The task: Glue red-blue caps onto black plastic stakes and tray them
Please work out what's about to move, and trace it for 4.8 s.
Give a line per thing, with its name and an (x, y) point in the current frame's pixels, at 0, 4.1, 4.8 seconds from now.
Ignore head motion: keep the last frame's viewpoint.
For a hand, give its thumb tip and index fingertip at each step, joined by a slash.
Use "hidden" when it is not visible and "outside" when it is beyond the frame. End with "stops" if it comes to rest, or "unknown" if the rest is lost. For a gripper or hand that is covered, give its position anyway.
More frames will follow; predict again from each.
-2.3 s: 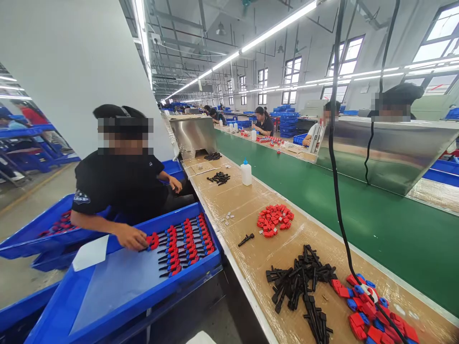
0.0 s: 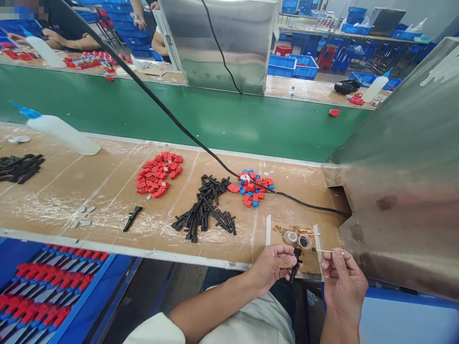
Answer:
black plastic stake: (296, 264) (272, 262) (267, 271)
wooden cotton swab: (328, 251) hidden (284, 267)
left hand: (301, 261)/(297, 256) (270, 263)/(271, 255) (271, 267)/(270, 262)
right hand: (334, 249)/(331, 253) (284, 270)/(284, 263) (287, 270)/(283, 268)

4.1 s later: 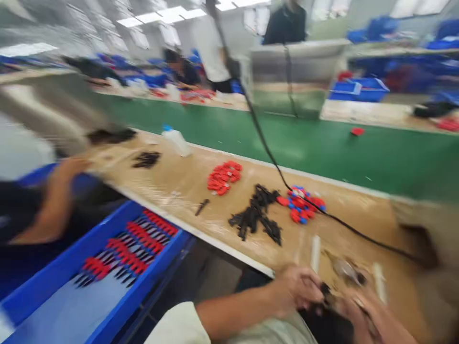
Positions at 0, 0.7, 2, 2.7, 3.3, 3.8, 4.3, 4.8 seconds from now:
black plastic stake: (323, 295) (319, 303) (317, 303) (316, 300) (308, 285) (288, 272) (269, 258) (270, 259)
red-blue plastic cap: (298, 217) (298, 217) (298, 217) (298, 217) (298, 217) (298, 217) (295, 226) (295, 240)
wooden cotton swab: hidden (345, 306) (407, 323) (381, 314) (373, 290) (375, 289) stops
left hand: (324, 295)/(321, 288) (326, 299)/(320, 295) (321, 300)/(320, 294) (321, 293)/(317, 294) (313, 276)/(310, 275) (289, 267)/(292, 263) (268, 251)/(272, 248) (270, 252)/(272, 249)
right hand: (346, 308)/(343, 302) (345, 312)/(340, 307) (415, 322)/(420, 343) (388, 316)/(387, 326) (374, 285)/(375, 294) (323, 246)/(324, 244) (293, 228)/(293, 232) (295, 246)/(302, 242)

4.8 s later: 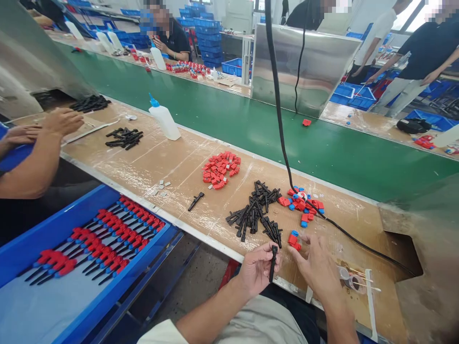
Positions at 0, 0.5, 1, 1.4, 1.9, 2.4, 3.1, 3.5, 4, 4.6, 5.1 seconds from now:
black plastic stake: (273, 263) (277, 263) (278, 261) (278, 261) (281, 269) (299, 269) (296, 264) (298, 266) (302, 271) (300, 275) (304, 273)
red-blue plastic cap: (294, 241) (298, 244) (305, 247) (311, 257) (316, 268) (317, 275) (332, 275) (319, 267) (317, 266) (313, 269) (317, 272)
left hand: (274, 256)/(274, 252) (279, 258)/(277, 253) (280, 255)/(278, 250) (279, 254)/(278, 249) (285, 263)/(282, 255) (305, 263)/(297, 256) (304, 256)/(296, 253) (307, 261)/(298, 256) (312, 268)/(299, 261) (312, 271)/(298, 269) (315, 278)/(304, 274)
right hand: (293, 246)/(299, 242) (297, 247)/(299, 240) (297, 246)/(298, 238) (318, 248)/(303, 242) (323, 261)/(310, 255) (323, 274)/(311, 259) (333, 281)/(320, 262) (322, 268)/(309, 258) (319, 267)/(310, 257) (314, 269)/(308, 263) (316, 278)/(308, 264)

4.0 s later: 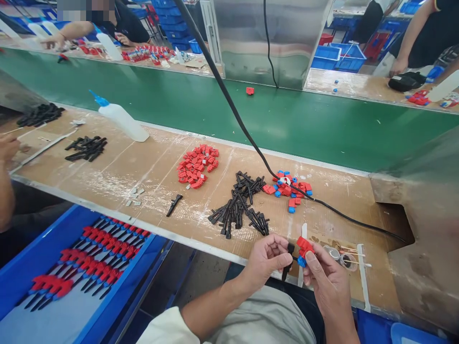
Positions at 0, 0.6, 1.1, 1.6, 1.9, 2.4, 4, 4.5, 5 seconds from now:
black plastic stake: (288, 261) (285, 265) (289, 263) (288, 262) (287, 266) (287, 300) (292, 266) (329, 326) outside
red-blue plastic cap: (304, 251) (299, 256) (301, 260) (298, 273) (290, 276) (289, 315) (302, 290) outside outside
left hand: (295, 257)/(286, 249) (294, 261)/(285, 257) (296, 269)/(290, 263) (291, 293)/(294, 263) (280, 283)/(284, 264) (278, 318)/(288, 297) (282, 263)/(307, 273) unknown
right hand: (306, 252)/(299, 242) (300, 256)/(297, 249) (301, 267)/(296, 251) (292, 283)/(296, 260) (287, 287)/(290, 266) (293, 319)/(289, 301) (308, 280)/(285, 284) (247, 280)/(207, 250) outside

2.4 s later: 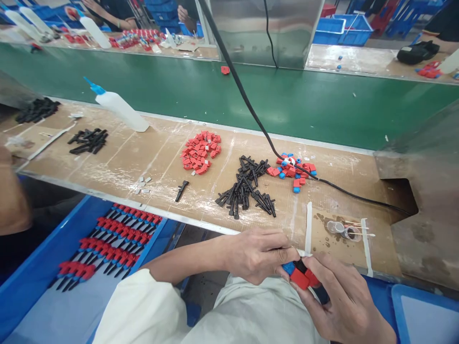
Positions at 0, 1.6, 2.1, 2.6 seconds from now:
black plastic stake: (298, 265) (302, 235) (338, 285) outside
red-blue plastic cap: (301, 276) (312, 255) (347, 311) outside
left hand: (292, 278)/(299, 262) (293, 232)/(315, 243) unknown
right hand: (305, 280)/(301, 265) (317, 246)/(296, 251) (262, 245)/(221, 224) outside

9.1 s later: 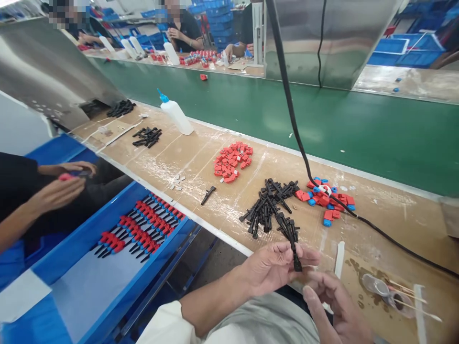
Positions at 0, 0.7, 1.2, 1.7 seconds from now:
black plastic stake: (295, 252) (304, 270) (301, 267) (302, 262)
left hand: (296, 255)/(300, 256) (306, 267)/(308, 271) (299, 263)/(303, 267) (307, 269)/(311, 267)
right hand: (305, 284)/(306, 272) (307, 289)/(312, 281) (308, 295)/(304, 295) (294, 296)/(290, 290)

